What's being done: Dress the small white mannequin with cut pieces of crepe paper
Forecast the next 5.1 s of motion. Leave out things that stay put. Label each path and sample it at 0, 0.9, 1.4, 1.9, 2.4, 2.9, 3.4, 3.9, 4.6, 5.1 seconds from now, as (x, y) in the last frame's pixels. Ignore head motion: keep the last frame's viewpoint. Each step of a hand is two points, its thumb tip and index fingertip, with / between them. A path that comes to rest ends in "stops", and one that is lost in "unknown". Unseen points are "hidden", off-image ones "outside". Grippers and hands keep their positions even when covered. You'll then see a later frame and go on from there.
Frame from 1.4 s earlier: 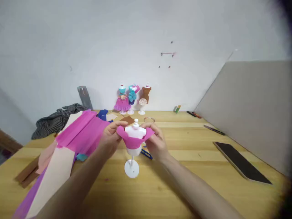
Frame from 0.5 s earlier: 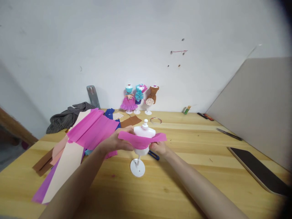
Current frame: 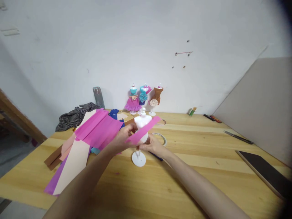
small white mannequin on a stand: (142, 137) (143, 146) (141, 148) (150, 151) (157, 164) (158, 169) (157, 166) (155, 166) (156, 168) (156, 169)
cut strip of pink crepe paper: (144, 131) (133, 133) (134, 136) (136, 140) (140, 159) (143, 164) (143, 165) (141, 165) stops
left hand: (144, 142)/(143, 131) (135, 133)/(140, 134) unknown
right hand: (138, 149)/(138, 142) (152, 157)/(147, 160) (150, 159)/(144, 163) (160, 160)/(158, 166) (168, 169)/(171, 177) (170, 171)/(170, 179) (166, 167)/(160, 163) (157, 171)/(151, 162) (156, 171)/(151, 165) (156, 172)/(151, 165)

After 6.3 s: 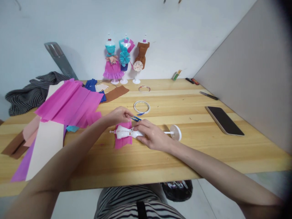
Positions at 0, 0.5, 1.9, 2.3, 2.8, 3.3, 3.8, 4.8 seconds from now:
left hand: (129, 121)/(133, 118) (131, 122)/(132, 123) (129, 130)/(134, 129) (125, 131)/(131, 130) (123, 126)/(127, 123) (118, 125)/(118, 123) (118, 127)/(117, 128) (118, 132)/(119, 129)
right hand: (138, 136)/(132, 132) (131, 141)/(128, 133) (136, 130)/(135, 130) (137, 130)/(134, 130) (130, 128)/(129, 125) (131, 127)/(132, 129) (131, 126)/(131, 128) (130, 130)/(132, 132)

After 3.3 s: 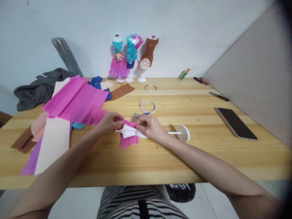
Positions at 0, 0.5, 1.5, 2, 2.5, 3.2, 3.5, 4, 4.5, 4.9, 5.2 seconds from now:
cut strip of pink crepe paper: (129, 134) (129, 135) (130, 139) (130, 139) (131, 139) (132, 140) (132, 142) (133, 142) (132, 143) (131, 141) (132, 138)
left hand: (124, 123)/(124, 122) (124, 126)/(123, 126) (124, 130)/(125, 127) (125, 127)/(124, 129) (124, 127)/(123, 129) (127, 128)/(132, 127) (133, 136)/(137, 132) (134, 135)/(138, 133) (133, 134)/(138, 133) (130, 131)/(134, 134) (120, 143)/(130, 138)
right hand: (138, 126)/(139, 128) (138, 125)/(137, 127) (136, 129)/(138, 131) (138, 127)/(139, 132) (138, 127)/(141, 131) (140, 129)/(137, 129) (140, 129)/(138, 130) (140, 138)/(137, 134) (143, 142)/(134, 132) (139, 138)/(137, 136) (140, 135)/(140, 138)

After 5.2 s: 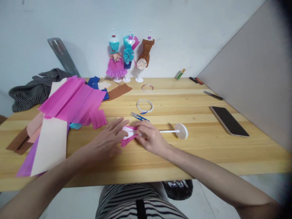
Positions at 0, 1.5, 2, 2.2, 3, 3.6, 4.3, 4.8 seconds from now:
small white mannequin on a stand: (141, 133) (142, 132) (143, 133) (142, 128) (132, 94) (130, 91) (130, 93) (133, 91)
cut strip of pink crepe paper: (129, 137) (128, 132) (129, 135) (128, 128) (119, 79) (127, 75) (127, 78) (134, 77)
left hand: (118, 142)/(127, 137) (122, 131)/(121, 135) (108, 130)/(109, 130) (95, 124)/(96, 122) (124, 85)/(131, 84) (126, 83)/(129, 78) (131, 87)/(132, 82) (136, 91)/(137, 90)
right hand: (136, 134)/(136, 136) (139, 135)/(136, 135) (143, 137)/(136, 124) (142, 132)/(136, 118) (123, 99)/(127, 83) (123, 95)/(126, 81) (124, 97)/(127, 74) (128, 87)/(134, 86)

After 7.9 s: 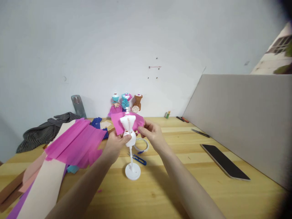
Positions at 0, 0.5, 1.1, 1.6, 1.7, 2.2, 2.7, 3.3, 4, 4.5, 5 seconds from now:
cut strip of pink crepe paper: (127, 123) (128, 122) (128, 126) (130, 126) (130, 128) (130, 127) (129, 128) (124, 124) (122, 124) (121, 124) (125, 126)
left hand: (133, 135)/(131, 128) (132, 134)/(133, 126) (132, 139)/(133, 126) (132, 139)/(134, 126) (132, 139)/(134, 126) (135, 139)/(134, 126) (135, 140)/(135, 131) (131, 134)/(128, 123) (131, 134)/(129, 125) (131, 133)/(126, 126) (133, 135)/(130, 129)
right hand: (138, 128)/(141, 131) (139, 127)/(141, 131) (137, 129)/(136, 129) (136, 129)/(137, 128) (136, 129)/(137, 129) (136, 130)/(136, 128) (136, 130)/(136, 130) (133, 135)/(132, 130) (131, 132)/(131, 135) (132, 133)/(130, 135) (131, 134)/(133, 137)

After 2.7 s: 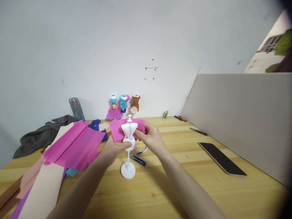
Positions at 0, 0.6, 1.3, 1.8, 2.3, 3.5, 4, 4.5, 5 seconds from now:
small white mannequin on a stand: (129, 143) (125, 140) (125, 140) (124, 140) (126, 140) (126, 140) (126, 142) (122, 140) (122, 141)
cut strip of pink crepe paper: (127, 130) (122, 125) (120, 126) (119, 125) (122, 127) (120, 125) (123, 127) (120, 126) (119, 125)
left hand: (133, 141)/(133, 132) (128, 135)/(126, 124) (129, 135)/(127, 127) (129, 134)/(124, 127) (131, 136)/(128, 130) (129, 136)/(127, 127) (129, 136)/(129, 129) (126, 133)/(126, 129) (119, 131)/(120, 130)
right hand: (133, 131)/(133, 131) (131, 136)/(129, 131) (129, 133)/(129, 137) (130, 134)/(128, 136) (129, 136)/(131, 138) (133, 132)/(134, 135) (128, 135)/(130, 134) (125, 135)/(124, 138) (125, 135)/(125, 138)

